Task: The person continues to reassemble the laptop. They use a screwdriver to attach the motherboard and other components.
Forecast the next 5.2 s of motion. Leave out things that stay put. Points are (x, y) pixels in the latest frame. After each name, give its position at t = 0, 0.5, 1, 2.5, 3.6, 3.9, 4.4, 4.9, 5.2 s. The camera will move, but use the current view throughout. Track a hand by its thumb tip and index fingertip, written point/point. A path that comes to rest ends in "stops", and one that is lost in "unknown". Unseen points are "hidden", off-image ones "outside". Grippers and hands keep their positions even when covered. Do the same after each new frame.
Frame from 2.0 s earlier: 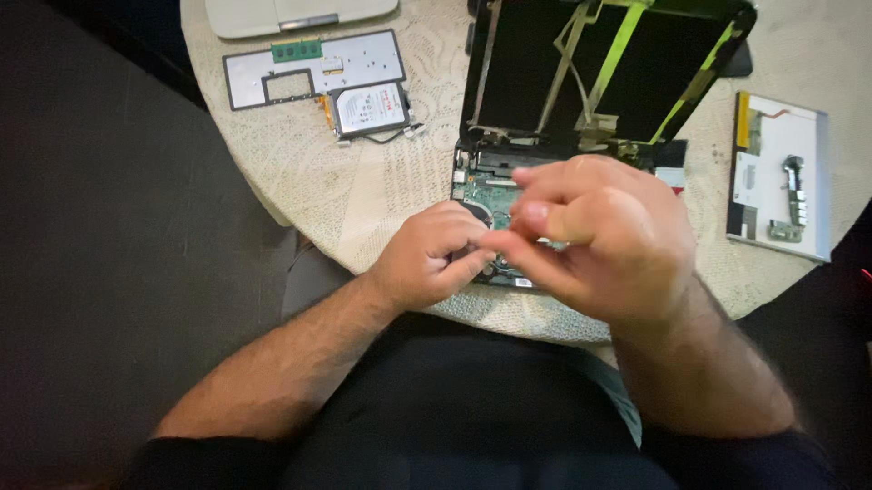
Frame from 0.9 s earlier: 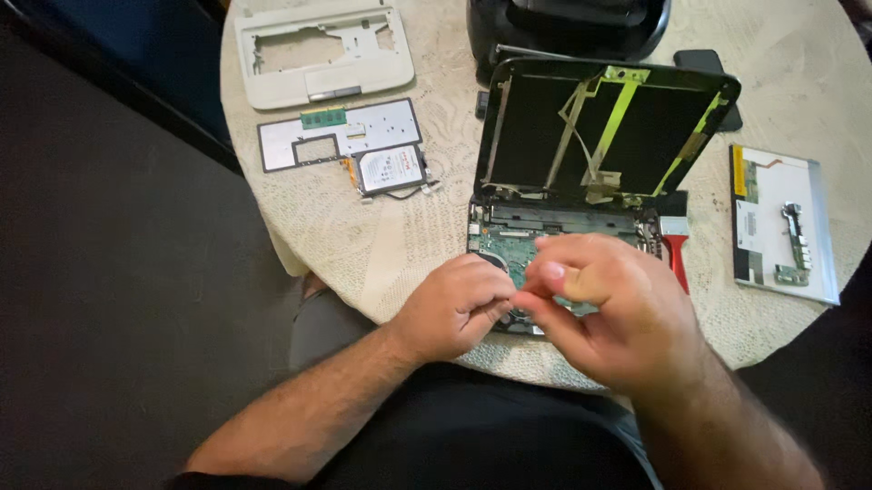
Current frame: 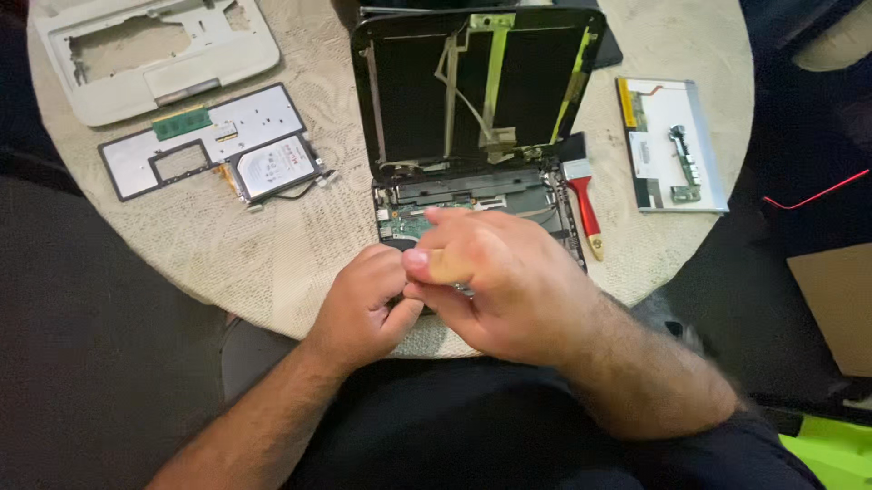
orange-handled screwdriver: hidden hidden hidden (630, 214) (608, 204) stops
left hand: (423, 288)/(420, 290) (418, 291)/(419, 299) (423, 288)/(411, 296) (402, 258)/(405, 235) (424, 259)/(435, 273) (435, 266)/(432, 274) (444, 271)/(436, 273) stops
right hand: (406, 285)/(413, 273) (403, 280)/(411, 271) (402, 290)/(413, 289) (623, 223)/(615, 228) (605, 234)/(602, 227) (604, 238)/(602, 227) (589, 256)/(586, 260) (485, 323)/(479, 308) (482, 326)/(477, 309)

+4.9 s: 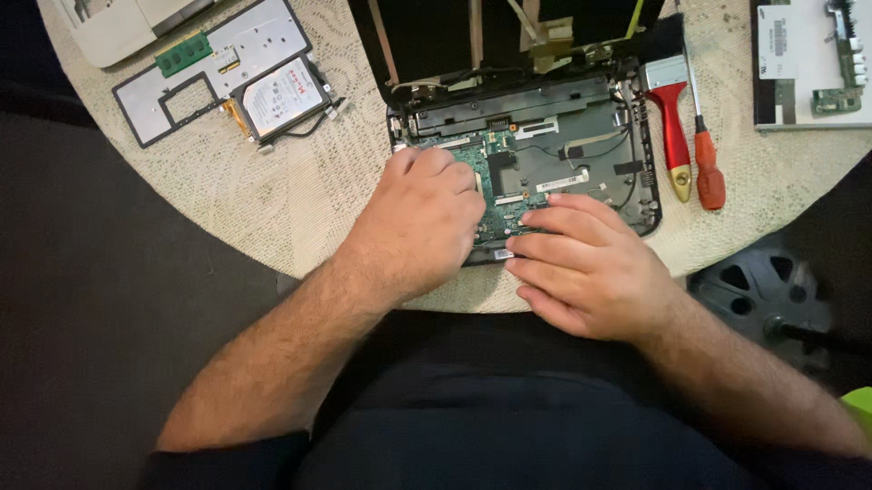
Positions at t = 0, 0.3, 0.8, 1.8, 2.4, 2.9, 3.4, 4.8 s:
left hand: (475, 218)/(465, 221) (475, 219)/(467, 222) (473, 220)/(463, 226) (474, 230)/(484, 189) (446, 222)/(453, 191) (446, 222)/(461, 189) (443, 224)/(457, 186) (445, 225)/(464, 180)
right hand: (514, 287)/(508, 269) (512, 289)/(506, 269) (510, 294)/(503, 271) (512, 305)/(503, 267) (500, 312)/(477, 257) (491, 309)/(477, 252) (496, 316)/(475, 251) (497, 319)/(474, 247)

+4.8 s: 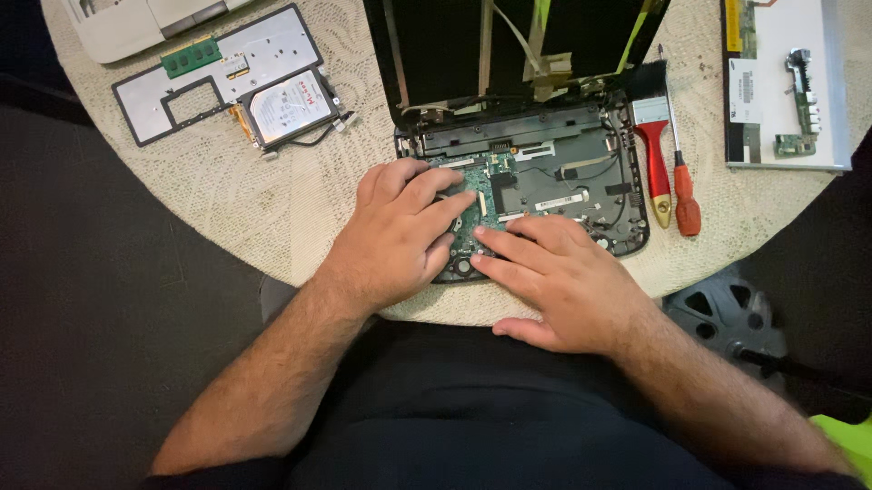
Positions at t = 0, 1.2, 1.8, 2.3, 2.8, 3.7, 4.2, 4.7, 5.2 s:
red-handled paintbrush: (651, 135) (657, 132) (753, 167) (423, 175) (469, 151) (472, 159) (485, 165) stops
left hand: (449, 239)/(471, 196) (457, 241)/(465, 195) (419, 276)/(415, 243) stops
right hand: (495, 332)/(476, 261) (651, 162)/(661, 120) (695, 252)/(734, 198) (427, 169)/(440, 168) (460, 149)/(470, 163) (489, 155)/(498, 168) (492, 161)/(494, 176) (488, 166)/(490, 189) (489, 170)/(498, 192)

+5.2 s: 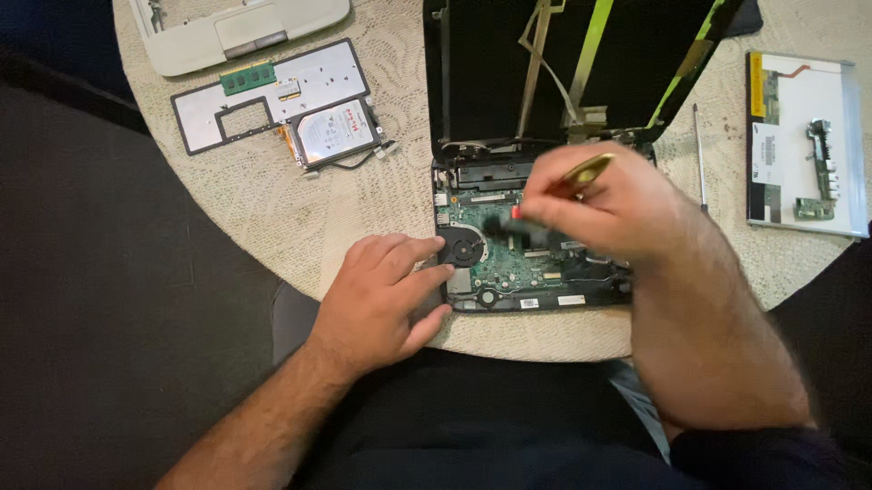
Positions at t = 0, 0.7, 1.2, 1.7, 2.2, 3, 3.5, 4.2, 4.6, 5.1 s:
red-handled paintbrush: (523, 210) (568, 241) (592, 262) (589, 269) (549, 282) (495, 295) (496, 287) (501, 297) (518, 206) (496, 199)
left hand: (446, 306)/(447, 271) (444, 304)/(451, 269) (445, 302)/(448, 269) (445, 306)/(447, 270) (445, 309)/(445, 271) (443, 311)/(440, 272) (442, 312)/(439, 254) (443, 310)/(435, 254) (441, 312)/(434, 277) (443, 307)/(436, 271)
right hand: (524, 210)/(530, 232) (555, 249)/(574, 259) (584, 259)/(590, 273) (592, 274)/(591, 282) (569, 297)/(561, 296) (500, 312)/(512, 311) (506, 308)/(512, 312) (513, 325)/(512, 316) (522, 232)/(519, 218) (495, 206)/(510, 208)

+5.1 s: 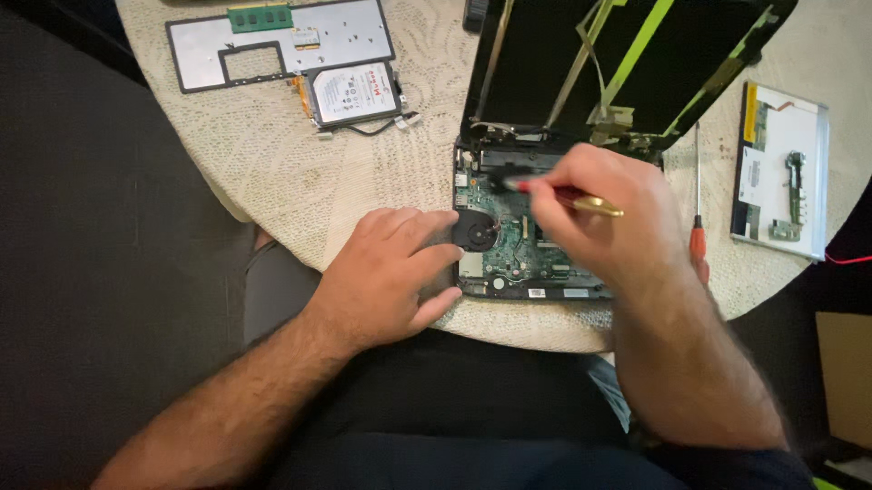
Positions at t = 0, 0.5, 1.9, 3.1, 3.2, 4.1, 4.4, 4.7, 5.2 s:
red-handled paintbrush: (530, 186) (490, 193) (576, 159) (560, 213) (559, 200) (617, 282) (616, 259) (613, 253) (855, 276)
right hand: (528, 193)/(541, 197) (506, 199)/(511, 206) (585, 182)/(589, 172) (566, 201)/(558, 221) (572, 196)/(562, 216) (622, 283)/(623, 297) (626, 278)/(620, 285) (633, 268)/(625, 268) outside

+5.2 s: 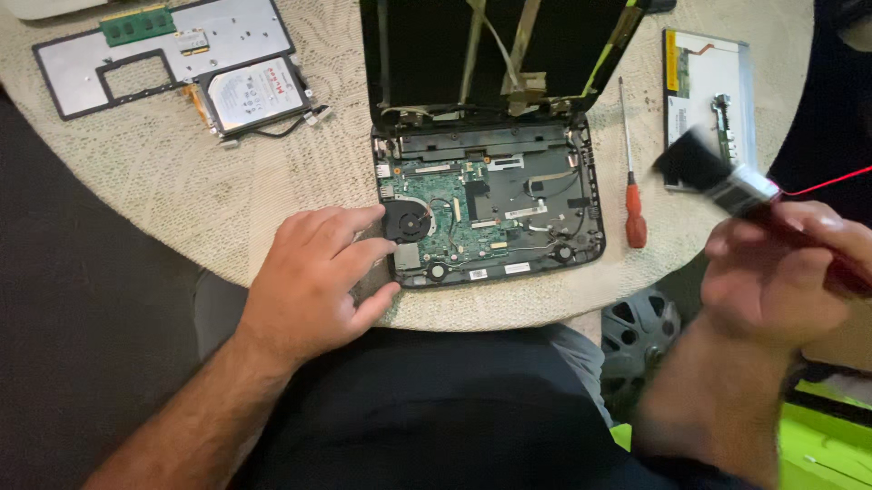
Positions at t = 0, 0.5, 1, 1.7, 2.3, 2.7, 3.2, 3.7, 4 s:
red-handled paintbrush: (770, 211) (687, 183) (627, 178) (667, 107) (608, 129) (595, 123) stops
left hand: (393, 286)/(389, 250) (394, 288)/(393, 248) (399, 285)/(396, 247) (398, 289)/(397, 251) (401, 290)/(398, 246) (395, 285)/(392, 245) (390, 235)/(380, 190) (399, 201)/(381, 157) (397, 202)/(385, 152)
right hand: (810, 250)/(809, 230) (672, 225)/(675, 206) (608, 228)/(618, 191) (638, 176)/(665, 118) (603, 181)/(605, 147) (607, 164)/(603, 154) (394, 163)/(394, 149) (398, 160)/(399, 148) (402, 154)/(408, 145)

